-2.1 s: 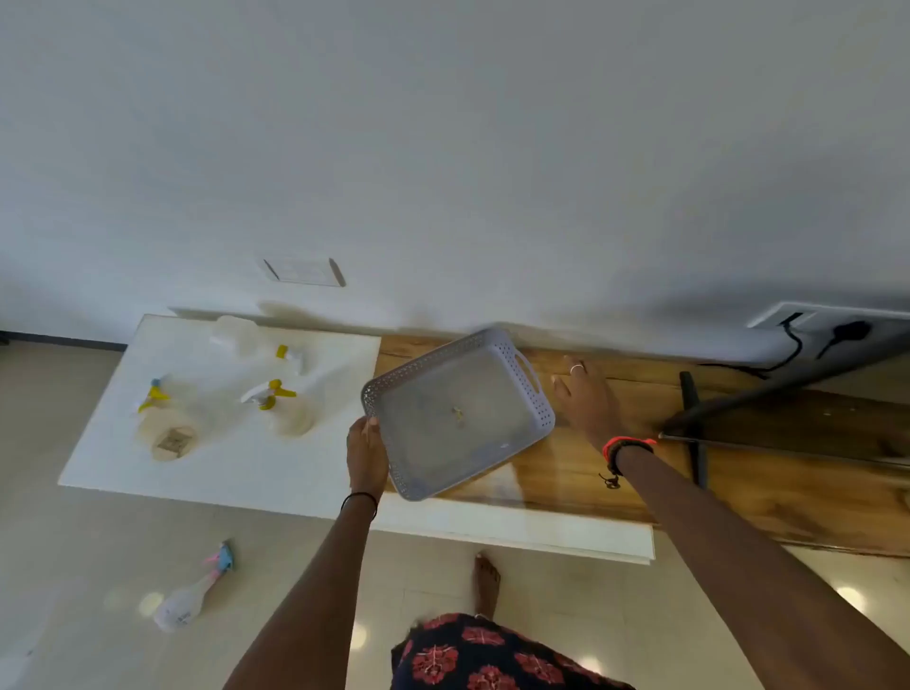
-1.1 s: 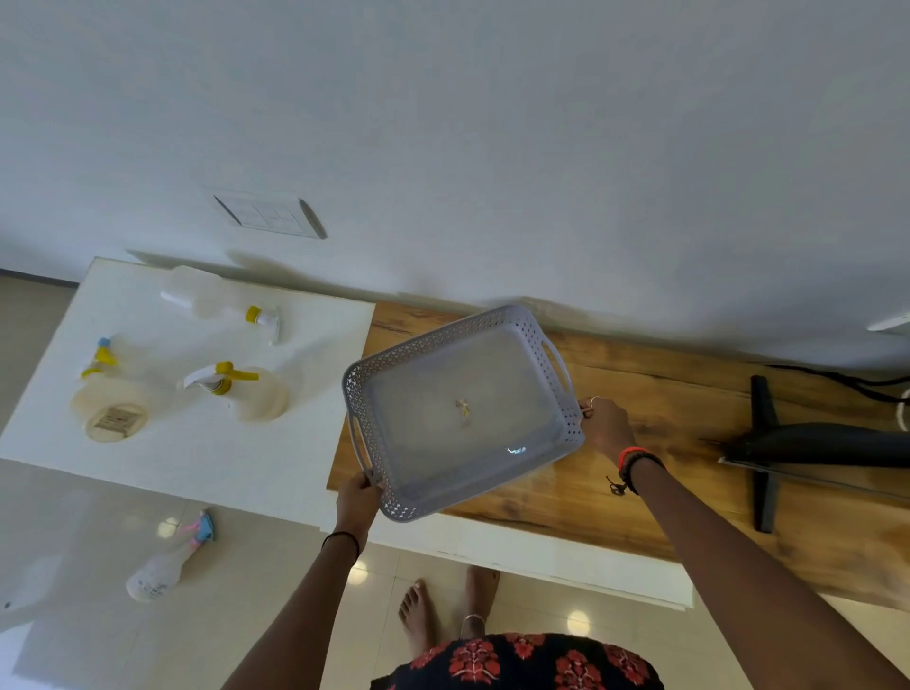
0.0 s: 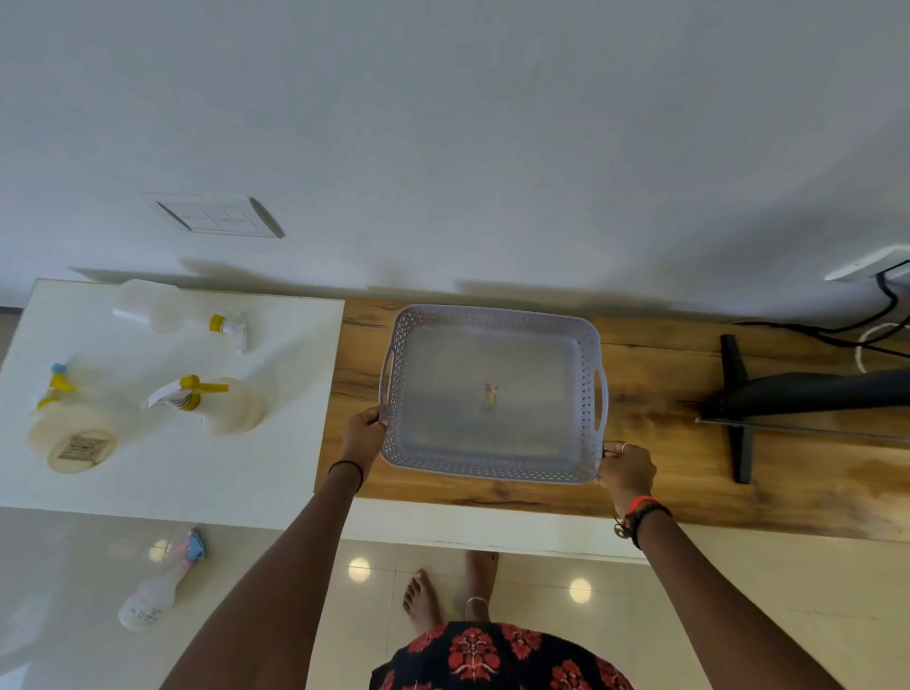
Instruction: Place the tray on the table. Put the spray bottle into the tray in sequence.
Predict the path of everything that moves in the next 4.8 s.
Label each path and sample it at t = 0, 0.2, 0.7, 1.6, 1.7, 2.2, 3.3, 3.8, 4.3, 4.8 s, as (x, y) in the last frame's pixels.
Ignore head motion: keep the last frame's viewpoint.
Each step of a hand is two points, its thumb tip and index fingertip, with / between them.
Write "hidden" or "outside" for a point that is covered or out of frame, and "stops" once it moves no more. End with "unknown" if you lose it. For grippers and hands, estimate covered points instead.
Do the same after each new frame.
spray bottle with yellow nozzle: (220, 404) (220, 404) (220, 404) (220, 404) (220, 404) (221, 404) (385, 351) (439, 368) (442, 357) (441, 357)
left hand: (387, 426)/(395, 412) (386, 424)/(393, 410) (343, 425)/(340, 419) (182, 464)/(197, 464) (178, 445)/(193, 447) (190, 405)/(204, 399) (353, 343)/(367, 334) (428, 378)/(423, 366) (432, 374)/(423, 376) (425, 374)/(414, 381)
right hand: (604, 463)/(597, 451) (602, 460)/(594, 450) (577, 396)/(596, 375) (289, 415)/(287, 412) (273, 405)/(273, 402) (243, 395)/(239, 378) (408, 345)/(407, 338) (456, 353)/(455, 349) (451, 336)/(445, 333) (461, 334)/(461, 337)

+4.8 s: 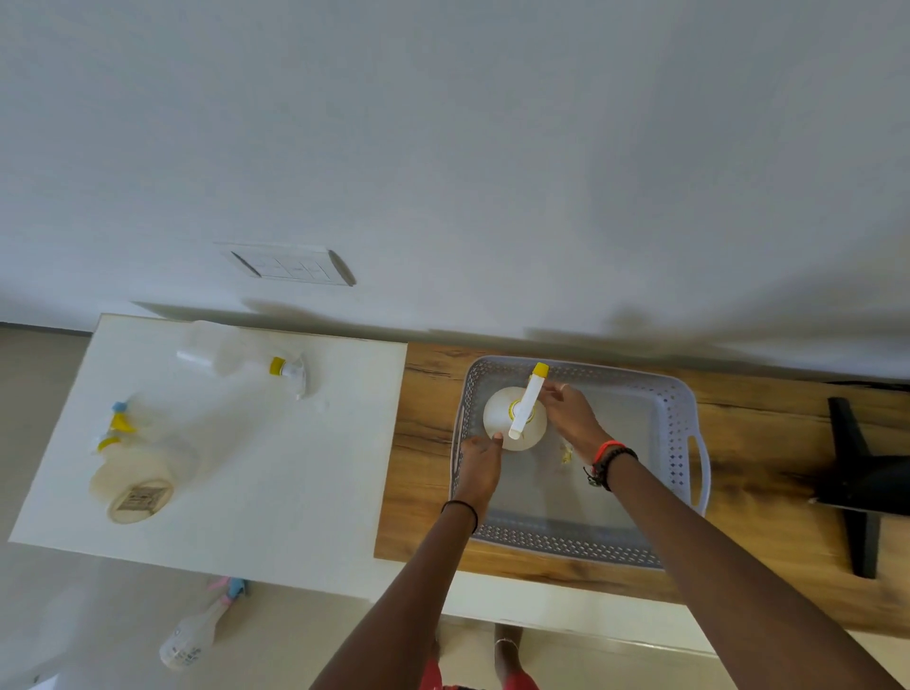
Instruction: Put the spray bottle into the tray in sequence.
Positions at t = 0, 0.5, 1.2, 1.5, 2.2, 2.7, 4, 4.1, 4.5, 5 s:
spray bottle with yellow trigger and blue nozzle: (131, 475) (131, 475) (131, 475) (131, 475) (139, 479) (239, 496) (617, 491) (620, 472) (613, 434) (611, 428)
left hand: (499, 436)/(483, 439) (400, 483)/(405, 475) (117, 546)/(121, 546) (85, 504)/(83, 514) (130, 478)/(143, 489) (231, 530)/(217, 483) (612, 540)/(586, 452) (611, 519)/(592, 436) (605, 475)/(584, 408) (607, 466)/(582, 402)
right hand: (540, 392)/(536, 393) (533, 479)/(523, 481) (249, 490)/(241, 485) (174, 471)/(190, 466) (163, 479)/(179, 470) (264, 462)/(263, 480) (649, 484)/(646, 465) (652, 468)/(646, 449) (639, 432)/(634, 414) (639, 428)/(638, 409)

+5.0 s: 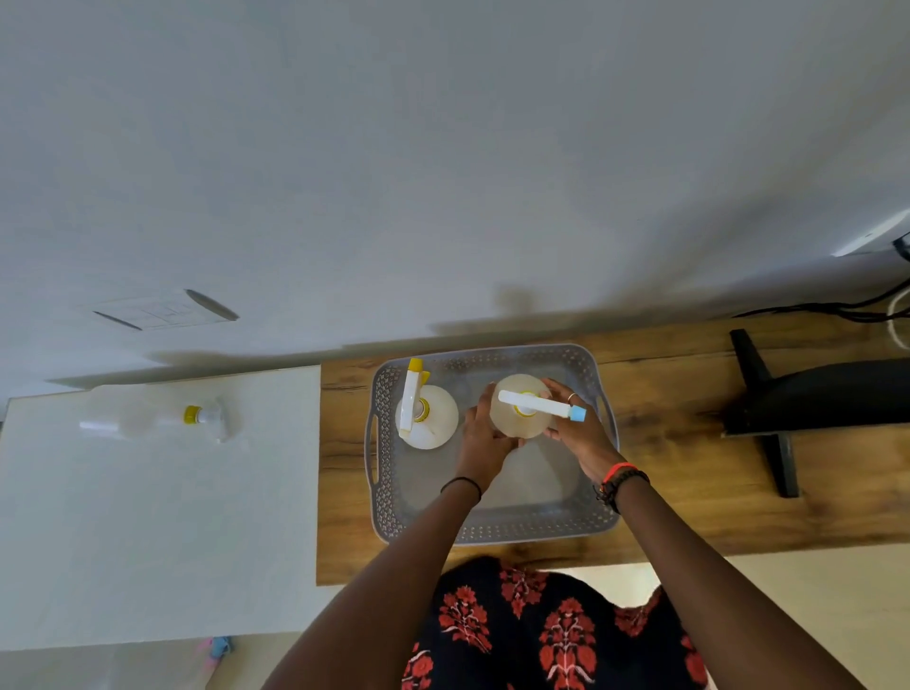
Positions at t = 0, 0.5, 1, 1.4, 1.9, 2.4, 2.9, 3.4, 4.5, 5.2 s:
spray bottle with white trigger and yellow collar: (139, 414) (139, 414) (139, 414) (139, 414) (139, 414) (149, 413) (154, 460) (251, 509) (437, 491) (436, 487)
left hand: (522, 444)/(490, 386) (524, 448)/(481, 398) (416, 509)/(418, 499) (238, 544)/(251, 536) (76, 471)/(66, 459) (131, 437)/(133, 375) (143, 502)/(135, 439) (253, 563)/(240, 473) (429, 530)/(420, 457) (430, 531)/(411, 453)
right hand: (543, 400)/(544, 381) (558, 410)/(550, 408) (494, 493)/(488, 489) (355, 476)/(349, 478) (171, 446)/(180, 455) (152, 416)/(172, 433) (167, 455)/(163, 458) (276, 502)/(277, 487) (451, 496)/(465, 473) (470, 497)/(484, 480)

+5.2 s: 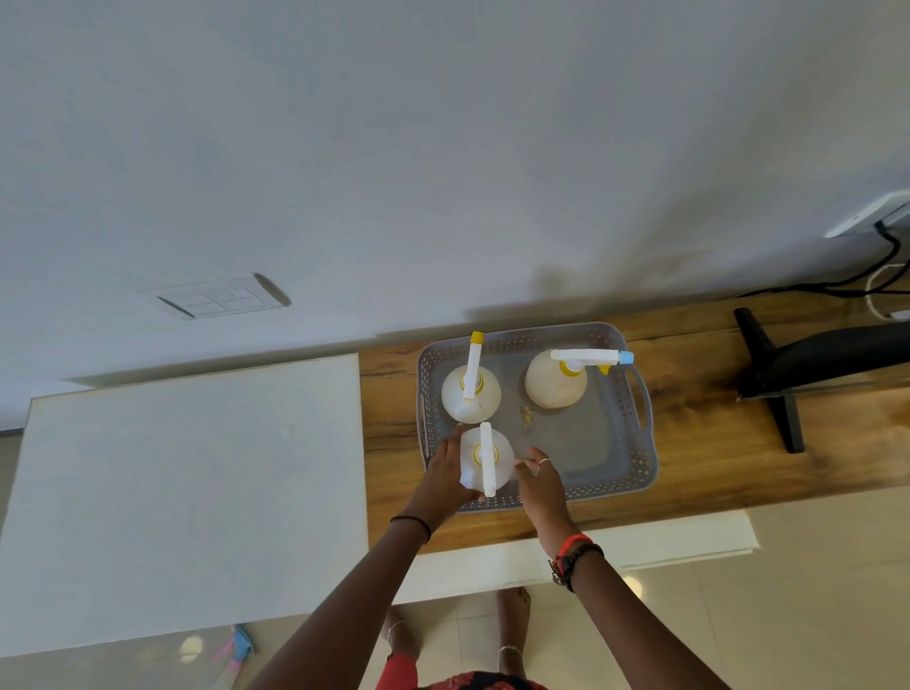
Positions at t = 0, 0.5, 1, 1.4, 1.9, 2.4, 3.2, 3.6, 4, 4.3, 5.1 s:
spray bottle with pink and blue head: (232, 660) (232, 660) (232, 660) (232, 660) (232, 660) outside outside outside outside outside (365, 684)
left hand: (485, 497)/(460, 427) (442, 540)/(401, 492) (297, 685)/(252, 647) outside outside outside outside outside outside outside outside
right hand: (520, 463)/(528, 450) (520, 536)/(529, 519) (374, 635)/(390, 600) outside outside outside outside outside outside outside outside

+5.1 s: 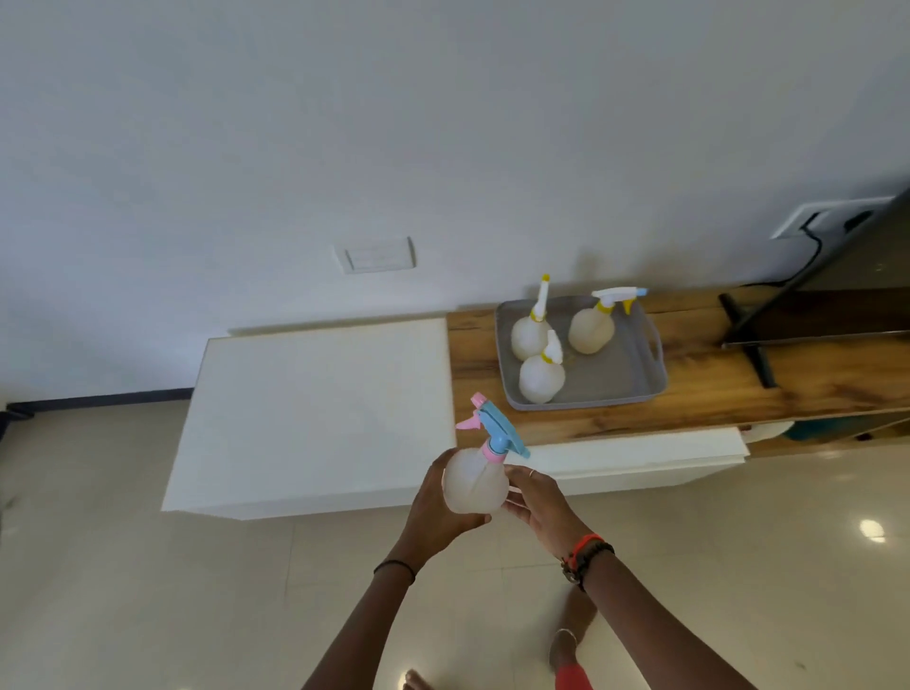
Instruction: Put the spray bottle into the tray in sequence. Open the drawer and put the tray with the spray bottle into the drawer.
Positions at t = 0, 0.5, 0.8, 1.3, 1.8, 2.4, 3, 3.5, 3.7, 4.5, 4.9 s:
spray bottle with pink and blue head: (478, 474) (602, 415) (634, 388) (622, 365) (609, 368) stops
left hand: (493, 521)/(463, 455) (624, 449)/(585, 396) (651, 422)/(611, 375) (633, 390)/(598, 357) (617, 387)/(591, 366) (615, 383)/(587, 360) (607, 393)/(582, 375) (579, 435)/(573, 426) (568, 461)/(558, 453) (485, 510)/(469, 494) (465, 491)/(451, 487)
right hand: (505, 473)/(493, 472) (633, 410)/(622, 415) (659, 384)/(647, 386) (640, 361)/(630, 358) (621, 363)/(618, 361) (620, 358)/(613, 357) (645, 373)/(636, 374) (673, 414)/(666, 408) (686, 435)/(682, 430) (743, 479)/(733, 472) (739, 459)/(734, 459)

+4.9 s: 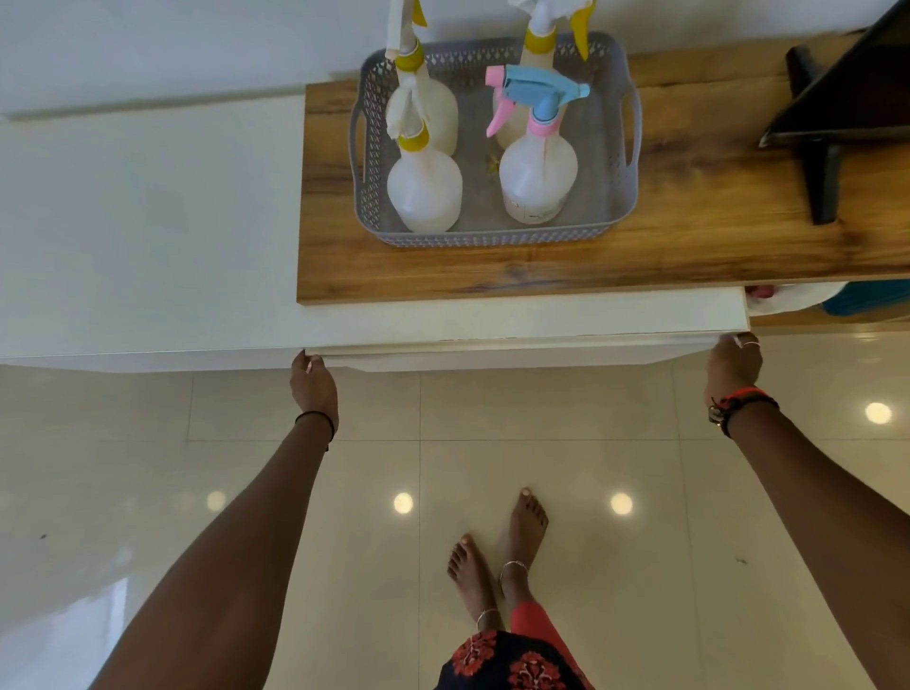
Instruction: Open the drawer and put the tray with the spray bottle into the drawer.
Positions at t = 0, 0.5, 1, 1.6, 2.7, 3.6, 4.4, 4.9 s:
white drawer: (523, 350) (522, 352) (518, 366) (521, 368) (522, 420) (517, 453) (517, 468) (516, 476)
left hand: (315, 357)/(306, 351) (319, 354)/(310, 359) (391, 364)/(386, 348) (457, 397)/(459, 362) (462, 484)/(468, 446) (458, 519)/(466, 502) (452, 543)/(462, 547) (451, 563)/(463, 568)
right hand: (734, 335)/(727, 335) (728, 343)/(726, 337) (629, 364)/(643, 346) (543, 380)/(539, 355) (560, 459)/(538, 439) (567, 521)/(551, 528) (562, 549)/(549, 552) (569, 565)/(547, 573)

